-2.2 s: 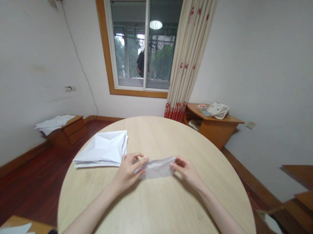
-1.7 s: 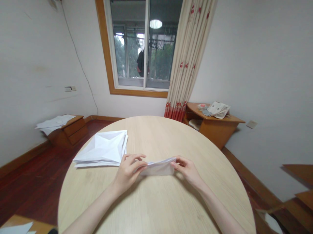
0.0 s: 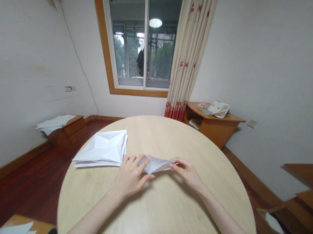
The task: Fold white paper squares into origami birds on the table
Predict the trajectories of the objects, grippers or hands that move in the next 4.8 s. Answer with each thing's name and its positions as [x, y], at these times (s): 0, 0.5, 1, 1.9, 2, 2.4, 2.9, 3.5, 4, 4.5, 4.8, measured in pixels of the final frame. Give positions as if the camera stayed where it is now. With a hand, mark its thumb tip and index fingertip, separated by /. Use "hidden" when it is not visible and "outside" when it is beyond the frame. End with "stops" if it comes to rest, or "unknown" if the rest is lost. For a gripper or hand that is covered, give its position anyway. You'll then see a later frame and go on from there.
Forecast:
white folded origami paper: [157, 165] [154, 165] [153, 165] [155, 170] [155, 170] [157, 171] [158, 172] [158, 178] [155, 176] [151, 174] [152, 174]
left hand: [152, 174]/[151, 160] [142, 172]/[144, 157] [127, 168]/[143, 157] [142, 161]/[145, 155] [142, 162]/[145, 153] [155, 189]/[152, 162] [154, 178]/[151, 165] [152, 173]/[155, 163] [148, 168]/[148, 160] [141, 163]/[140, 161] [145, 172]/[147, 167]
right hand: [170, 164]/[168, 165] [171, 162]/[169, 165] [172, 161]/[169, 164] [170, 165]/[168, 165] [169, 165]/[167, 165] [169, 164]/[167, 164] [169, 165]/[168, 162] [166, 169]/[167, 155] [164, 171]/[162, 159] [161, 174]/[156, 166] [162, 175]/[156, 168]

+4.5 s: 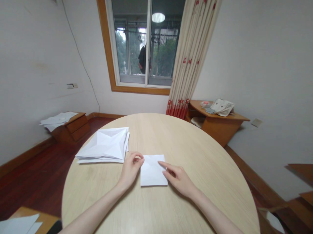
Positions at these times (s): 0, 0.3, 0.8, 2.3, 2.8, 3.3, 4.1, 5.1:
left hand: [143, 160]/[143, 158] [148, 169]/[149, 164] [150, 172]/[151, 163] [154, 192]/[156, 164] [154, 182]/[156, 169] [154, 187]/[156, 172] [157, 183]/[154, 160] [157, 183]/[155, 166]
right hand: [164, 171]/[158, 163] [164, 172]/[158, 166] [164, 175]/[157, 168] [158, 188]/[157, 176] [159, 192]/[156, 172] [158, 193]/[156, 172] [163, 175]/[157, 172] [166, 161]/[164, 163]

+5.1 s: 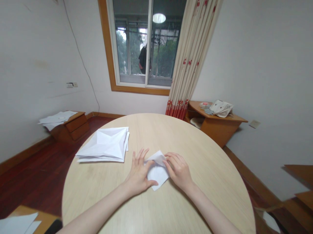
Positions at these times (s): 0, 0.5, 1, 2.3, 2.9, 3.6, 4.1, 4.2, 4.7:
left hand: [156, 183]/[155, 165] [157, 184]/[155, 165] [159, 183]/[156, 163] [156, 184]/[156, 163] [158, 185]/[155, 165] [157, 183]/[151, 164] [155, 184]/[152, 164] [154, 184]/[152, 165] [153, 179]/[151, 171]
right hand: [166, 161]/[163, 162] [164, 162]/[166, 164] [167, 160]/[166, 162] [165, 165]/[157, 164] [166, 171]/[158, 167] [169, 170]/[163, 167] [169, 168]/[162, 166] [168, 170]/[162, 169] [170, 170]/[167, 171]

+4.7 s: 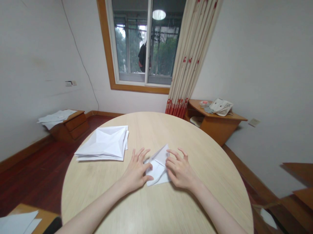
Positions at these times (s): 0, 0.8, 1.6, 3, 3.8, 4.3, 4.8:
left hand: [152, 177]/[151, 170] [155, 179]/[150, 171] [149, 173]/[151, 167] [143, 172]/[154, 165] [154, 171]/[154, 160] [154, 172]/[156, 160] [153, 174]/[156, 162]
right hand: [169, 168]/[167, 170] [167, 168]/[166, 170] [171, 166]/[163, 167] [160, 171]/[155, 161] [158, 171]/[156, 159] [158, 171]/[159, 158] [159, 173]/[159, 159]

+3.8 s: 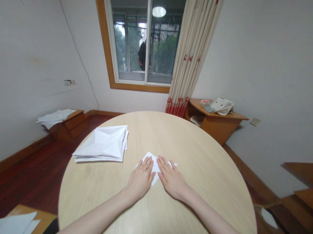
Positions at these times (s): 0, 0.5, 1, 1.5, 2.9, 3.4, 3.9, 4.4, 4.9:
left hand: [153, 172]/[154, 161] [154, 173]/[156, 161] [153, 175]/[156, 163] [154, 176]/[157, 173] [153, 172]/[151, 175] [152, 172]/[152, 172] [149, 173]/[154, 173] [146, 175]/[158, 173] [154, 179]/[158, 174]
right hand: [158, 172]/[156, 160] [158, 172]/[158, 159] [159, 175]/[159, 160] [159, 179]/[157, 169] [160, 171]/[161, 173] [160, 172]/[162, 172] [165, 174]/[164, 170] [163, 174]/[156, 164] [162, 175]/[154, 166]

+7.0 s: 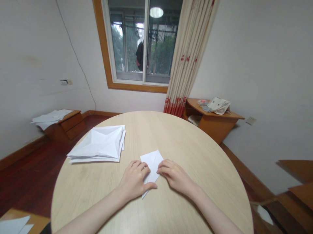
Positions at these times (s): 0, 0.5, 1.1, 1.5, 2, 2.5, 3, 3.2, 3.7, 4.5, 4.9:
left hand: [157, 187]/[150, 174] [149, 181]/[153, 172] [142, 178]/[156, 170] [150, 176]/[155, 171] [151, 171]/[152, 170] [151, 172]/[152, 169] [148, 173]/[151, 169] [146, 174]/[152, 170] [148, 174]/[152, 172] [140, 173]/[146, 173] [143, 170]/[146, 170]
right hand: [161, 172]/[156, 175] [162, 177]/[156, 174] [159, 177]/[158, 178] [156, 174]/[158, 176] [158, 170]/[158, 173] [157, 170]/[159, 171] [161, 170]/[160, 170] [163, 171]/[161, 170] [159, 174]/[150, 172] [151, 186]/[151, 174] [156, 181]/[152, 173]

